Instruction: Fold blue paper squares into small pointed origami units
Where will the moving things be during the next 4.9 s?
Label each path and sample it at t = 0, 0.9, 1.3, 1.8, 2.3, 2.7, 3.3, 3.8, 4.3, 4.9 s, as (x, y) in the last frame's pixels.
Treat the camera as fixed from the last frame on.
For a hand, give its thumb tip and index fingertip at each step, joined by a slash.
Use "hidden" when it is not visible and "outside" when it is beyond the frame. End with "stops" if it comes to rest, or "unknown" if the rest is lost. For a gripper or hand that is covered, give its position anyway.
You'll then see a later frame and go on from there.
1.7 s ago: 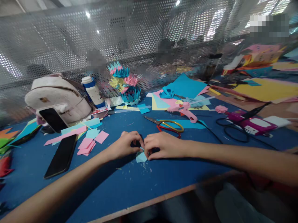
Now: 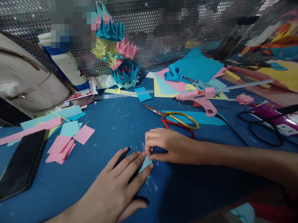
left hand: (150, 207)/(153, 165) (149, 207)/(153, 166) (149, 207)/(153, 166) (148, 201)/(153, 169) (149, 200)/(154, 167) (149, 202)/(153, 165) (150, 203)/(152, 167) (125, 159)/(140, 157) (131, 167)/(141, 165) (125, 167)/(141, 163)
right hand: (148, 159)/(150, 158) (158, 161)/(153, 160) (160, 162)/(153, 160) (154, 160)/(154, 157) (146, 156)/(145, 154) (150, 158)/(148, 155) (156, 169)/(152, 164) (157, 172)/(155, 166) (154, 174)/(155, 171) (156, 163)/(153, 167)

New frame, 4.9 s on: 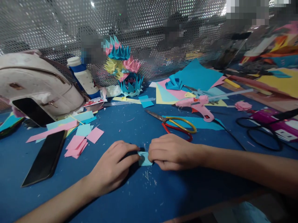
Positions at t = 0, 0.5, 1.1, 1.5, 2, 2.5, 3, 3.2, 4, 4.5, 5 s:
light blue folded paper unit: (145, 159) (151, 162) (150, 159) stops
left hand: (129, 160)/(142, 158) (137, 173)/(149, 163) (136, 171)/(149, 161) (139, 172)/(150, 158) (140, 173)/(149, 157) (143, 177)/(149, 158) (144, 177)/(148, 159) (143, 176)/(148, 159) (143, 177)/(149, 159) (144, 181)/(149, 160) (143, 180)/(148, 159)
right hand: (155, 159)/(153, 162) (152, 159)/(152, 156) (152, 152)/(150, 151) (152, 150)/(151, 149) (153, 148)/(153, 151) (152, 149)/(152, 153) (153, 152)/(153, 154) (152, 151)/(155, 154) (155, 152)/(154, 153) (159, 154)/(162, 154) (152, 151)/(155, 151)

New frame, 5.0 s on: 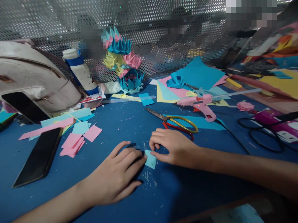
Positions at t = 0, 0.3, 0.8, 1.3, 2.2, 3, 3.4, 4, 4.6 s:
left hand: (143, 181)/(149, 160) (142, 181)/(149, 159) (143, 181)/(148, 159) (142, 184)/(153, 163) (147, 155)/(145, 152) (146, 155)/(146, 158) (148, 159)/(151, 162) (151, 172)/(153, 165) (142, 180)/(151, 163)
right hand: (153, 151)/(155, 151) (152, 150)/(154, 153) (157, 160)/(160, 158) (154, 158)/(155, 157) (153, 158)/(153, 153) (154, 156)/(155, 156) (157, 157)/(160, 157) (159, 163)/(167, 159) (159, 164)/(153, 155)

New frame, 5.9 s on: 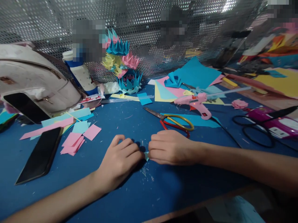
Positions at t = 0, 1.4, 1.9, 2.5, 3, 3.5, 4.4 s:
left hand: (141, 152)/(143, 158) (139, 151)/(143, 155) (140, 153)/(144, 156) (134, 161)/(143, 154) (136, 162)/(143, 155) (137, 167)/(142, 160) (139, 165)/(148, 153)
right hand: (149, 157)/(155, 156) (149, 152)/(150, 153) (147, 150)/(149, 153) (147, 151)/(147, 152) (146, 151)/(147, 150) (150, 159)/(150, 155) (155, 158)/(150, 156)

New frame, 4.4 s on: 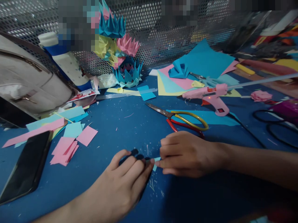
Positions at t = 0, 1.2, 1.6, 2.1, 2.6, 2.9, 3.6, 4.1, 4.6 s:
light blue folded paper unit: (156, 163) (137, 150) (134, 155) (118, 128) stops
left hand: (145, 178)/(155, 162) (137, 144)/(134, 152) (134, 147)/(128, 158) (113, 125)/(113, 125) (78, 125)/(79, 119) (77, 126)/(78, 120) (75, 119)/(75, 114) (76, 119)/(76, 113) unknown
right hand: (166, 173)/(159, 166) (137, 149)/(141, 151) (134, 153)/(141, 154) (133, 139)/(137, 140) (135, 142)/(134, 144) (136, 142)/(134, 146) (137, 143)/(134, 149) stops

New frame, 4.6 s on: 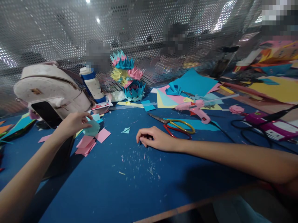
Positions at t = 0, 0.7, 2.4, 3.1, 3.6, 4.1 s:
light blue paper square: (92, 127) (91, 127) (100, 120) (136, 140) (139, 144) (143, 147)
right hand: (141, 140)/(138, 144) (141, 140)/(139, 144) (141, 139)/(138, 144) (140, 134)/(138, 131) (141, 139)/(143, 140) (143, 143)/(145, 144)

